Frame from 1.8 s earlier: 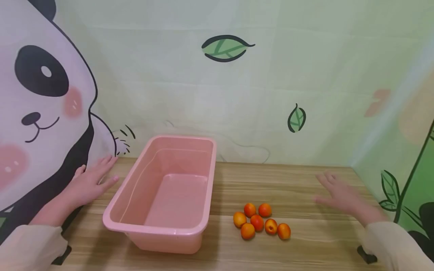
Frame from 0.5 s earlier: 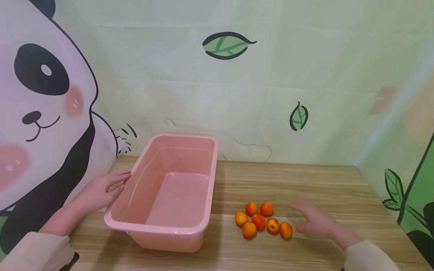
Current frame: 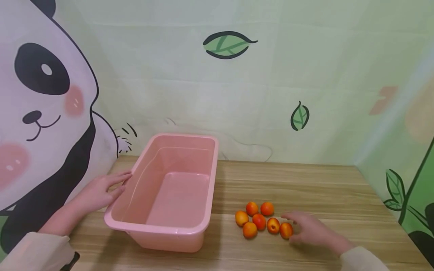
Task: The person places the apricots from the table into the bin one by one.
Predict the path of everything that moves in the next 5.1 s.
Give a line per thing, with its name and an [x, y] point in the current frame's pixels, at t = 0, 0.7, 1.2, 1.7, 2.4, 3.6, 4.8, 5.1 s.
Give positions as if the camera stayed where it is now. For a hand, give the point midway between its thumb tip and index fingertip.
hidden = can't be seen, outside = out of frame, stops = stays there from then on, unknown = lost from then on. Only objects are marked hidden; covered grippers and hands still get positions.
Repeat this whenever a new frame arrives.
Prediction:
red-orange apricot: [286, 230] [287, 232] [291, 236] [294, 228] [274, 200] [200, 174] [168, 191] [168, 194]
right hand: [277, 220] [274, 220] [279, 230] [282, 221] [265, 196] [201, 175] [173, 194] [173, 199]

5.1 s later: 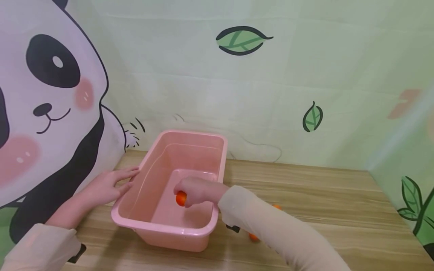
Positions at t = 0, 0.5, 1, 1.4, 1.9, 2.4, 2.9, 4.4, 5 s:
red-orange apricot: [182, 199] [158, 222] stops
apricot with dark stem spot: [281, 229] [281, 229] [281, 229] [281, 229] [281, 229] [281, 229] [281, 229] [276, 210] [261, 186]
right hand: [180, 197] [180, 200] [196, 179] [224, 181] [254, 199] [268, 211] [271, 219] [269, 205] [254, 185]

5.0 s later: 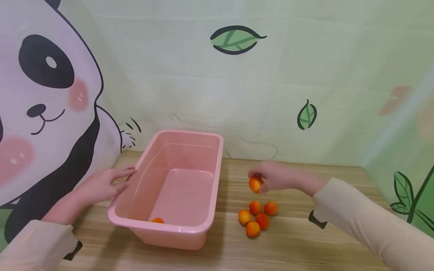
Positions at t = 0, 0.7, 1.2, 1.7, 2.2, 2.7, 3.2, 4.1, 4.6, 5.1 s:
apricot with dark stem spot: [256, 184] [228, 175] [201, 175] [183, 173] [170, 174] [158, 178] [155, 191] [165, 212] stops
right hand: [250, 183] [224, 175] [204, 173] [188, 171] [177, 171] [164, 177] [155, 188] [155, 189] [169, 184] [201, 184]

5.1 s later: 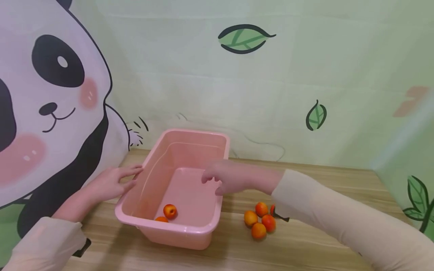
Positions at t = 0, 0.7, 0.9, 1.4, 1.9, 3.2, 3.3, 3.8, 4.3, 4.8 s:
yellow-orange apricot: [250, 218] [250, 218] [250, 218] [250, 218] [250, 218] [247, 212] [247, 209] [250, 201] [249, 183] [225, 174]
right hand: [207, 184] [239, 193] [241, 197] [241, 204] [240, 208] [240, 207] [241, 205] [243, 198] [243, 183] [223, 172]

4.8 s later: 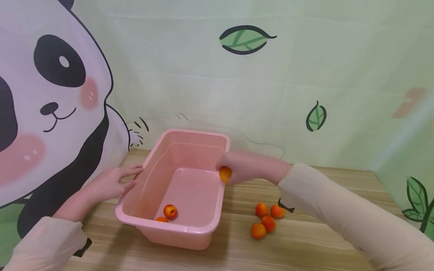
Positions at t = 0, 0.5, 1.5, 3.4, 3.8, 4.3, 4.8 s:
yellow-orange apricot: [226, 175] [201, 175] [170, 174] [212, 181] stops
right hand: [224, 173] [203, 173] [168, 174] [169, 176] [189, 178] [222, 177] [244, 202]

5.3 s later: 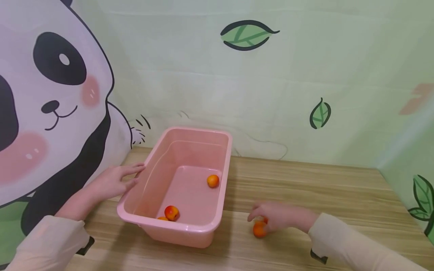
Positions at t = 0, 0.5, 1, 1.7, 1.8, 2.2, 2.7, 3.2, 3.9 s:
orange apricot: [260, 229] [260, 232] [260, 235] [258, 220] [257, 216] [250, 199] [240, 180] [218, 174] [191, 189]
right hand: [251, 217] [253, 225] [252, 227] [251, 215] [250, 212] [243, 197] [232, 180] [212, 175] [188, 188]

